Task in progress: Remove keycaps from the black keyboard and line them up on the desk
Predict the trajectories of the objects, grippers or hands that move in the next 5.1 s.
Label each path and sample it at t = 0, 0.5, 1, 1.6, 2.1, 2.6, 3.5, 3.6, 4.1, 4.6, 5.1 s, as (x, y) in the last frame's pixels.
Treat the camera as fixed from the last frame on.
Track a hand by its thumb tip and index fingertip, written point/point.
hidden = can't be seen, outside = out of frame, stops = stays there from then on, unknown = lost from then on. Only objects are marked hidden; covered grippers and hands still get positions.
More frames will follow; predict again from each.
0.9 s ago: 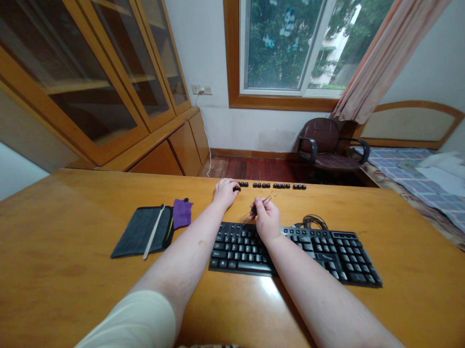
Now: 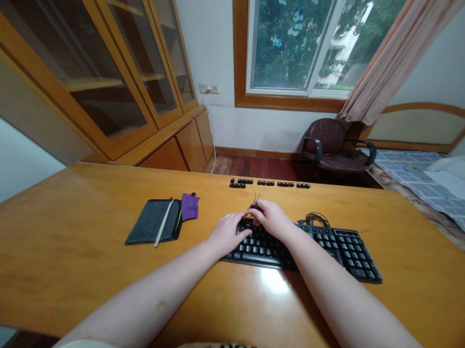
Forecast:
wire keycap puller: (254, 206) (250, 212) (252, 214) (259, 208) (273, 199) stops
black keycap: hidden hidden hidden (250, 219) (260, 202) (256, 202) (240, 201) (240, 201) (241, 200) (250, 189) (249, 186)
left hand: (249, 232)/(249, 215) (250, 233)/(249, 224) (251, 229)/(249, 224) (250, 225)/(250, 218) (259, 207)/(262, 201) (258, 202)/(258, 200) (240, 204)/(242, 200) (240, 204)/(241, 201) (240, 203)/(243, 202) (251, 192)/(252, 191) (248, 189)/(250, 186)
right hand: (250, 210)/(251, 214) (247, 217)/(248, 222) (248, 219)/(248, 220) (254, 210)/(252, 214) (270, 199)/(265, 207) stops

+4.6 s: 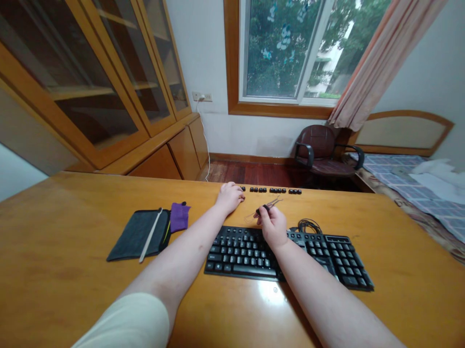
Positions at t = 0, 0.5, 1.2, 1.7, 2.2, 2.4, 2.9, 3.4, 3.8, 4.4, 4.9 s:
wire keycap puller: (265, 208) (263, 208) (263, 209) (264, 208) (263, 209) (263, 209) (263, 208) (251, 214) (245, 221) (247, 223) (257, 212)
left hand: (243, 199)/(245, 199) (241, 196)/(243, 194) (241, 195)/(243, 193) (240, 194)/(241, 193) (239, 194)/(240, 193) (239, 194)/(240, 193) (239, 189)/(240, 186) (246, 244)/(249, 230) (247, 244)/(249, 235) (248, 241)/(247, 236) (248, 235)/(249, 227)
right hand: (261, 208)/(257, 216) (261, 208)/(257, 216) (261, 209)/(256, 216) (260, 209)/(256, 216) (261, 209)/(256, 216) (260, 209)/(256, 216) (260, 209)/(256, 215) (247, 218)/(248, 226) (242, 226)/(245, 233) (242, 228)/(242, 233) (252, 213)/(250, 221)

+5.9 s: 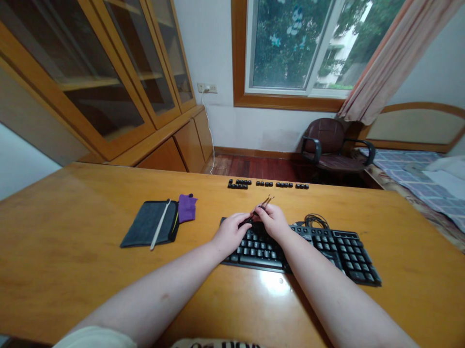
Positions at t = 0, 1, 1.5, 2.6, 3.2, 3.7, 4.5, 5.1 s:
wire keycap puller: (261, 207) (263, 204) (265, 203) (268, 203) (267, 204) (268, 204) (268, 204) (271, 202)
black keycap: (251, 218) (254, 219) (248, 216) (254, 192) (251, 187) stops
left hand: (250, 225)/(254, 215) (252, 226)/(257, 215) (248, 219)/(249, 213) (255, 196)/(255, 194) (252, 190)/(253, 188) (251, 189)/(252, 187) (250, 189)/(251, 187) (252, 195)/(256, 193)
right hand: (256, 209)/(253, 215) (258, 203)/(257, 211) (261, 201)/(259, 210) (263, 202)/(261, 210) (262, 202)/(260, 211) (262, 202)/(260, 211) (262, 202)/(260, 211) (268, 200)/(263, 204)

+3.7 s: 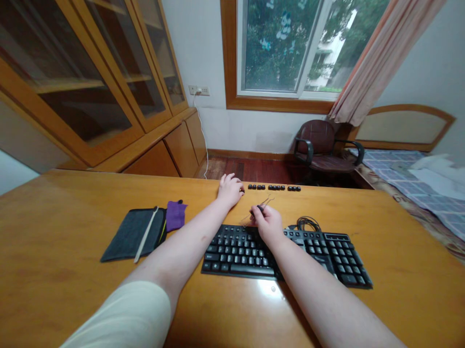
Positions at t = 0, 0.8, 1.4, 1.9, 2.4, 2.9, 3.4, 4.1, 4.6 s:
wire keycap puller: (259, 209) (259, 209) (262, 207) (260, 216) (252, 224) (248, 226) (257, 220) (258, 220) (265, 216)
black keycap: hidden hidden hidden hidden hidden hidden (245, 229) (244, 227) (238, 217)
left hand: (243, 193)/(244, 191) (242, 193)/(243, 191) (243, 200)/(247, 197) (253, 245)/(252, 226) (252, 246)/(249, 237) (250, 241)/(247, 236) (251, 235)/(251, 230) (247, 232)/(251, 225) (237, 217)/(242, 214)
right hand: (253, 207)/(251, 217) (253, 208)/(252, 216) (259, 206)/(254, 209) (255, 218)/(255, 226) (249, 231)/(247, 234) (247, 232)/(243, 233) (255, 221)/(251, 224) (254, 222)/(252, 227) (260, 218)/(256, 224)

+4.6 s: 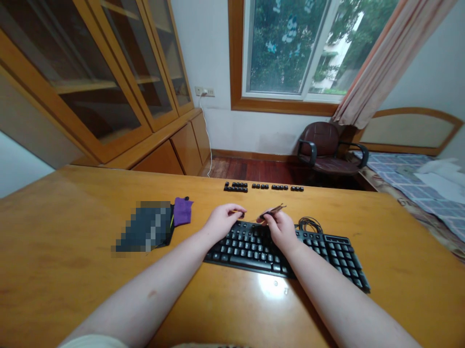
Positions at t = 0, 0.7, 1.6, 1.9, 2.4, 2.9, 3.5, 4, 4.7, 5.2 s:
black keycap: (243, 214) (254, 202) (251, 197) (251, 197) (250, 193) stops
left hand: (242, 213)/(246, 211) (255, 205)/(256, 200) (253, 198)/(254, 198) (252, 198)/(253, 197) (252, 197)/(252, 193) (252, 195)/(252, 194) stops

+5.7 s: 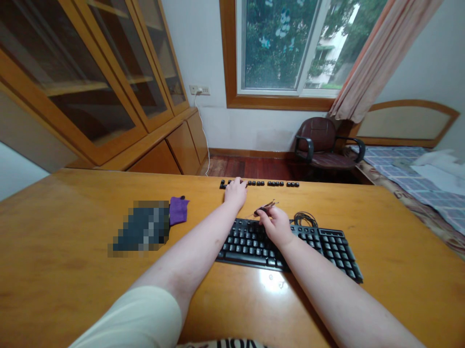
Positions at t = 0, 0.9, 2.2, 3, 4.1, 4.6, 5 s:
wire keycap puller: (264, 208) (264, 208) (264, 208) (264, 208) (259, 208) (250, 218) (249, 219)
left hand: (246, 190)/(247, 184) (246, 189)/(247, 189) (246, 188)/(246, 188) (244, 190)/(245, 186) (250, 233)/(249, 217) (245, 247)/(247, 227) (246, 239)/(246, 229)
right hand: (259, 211)/(256, 214) (259, 211)/(256, 215) (259, 210)/(257, 214) (258, 211)/(256, 214) (255, 212)/(256, 219) (246, 223)/(245, 225) (245, 225)/(246, 229)

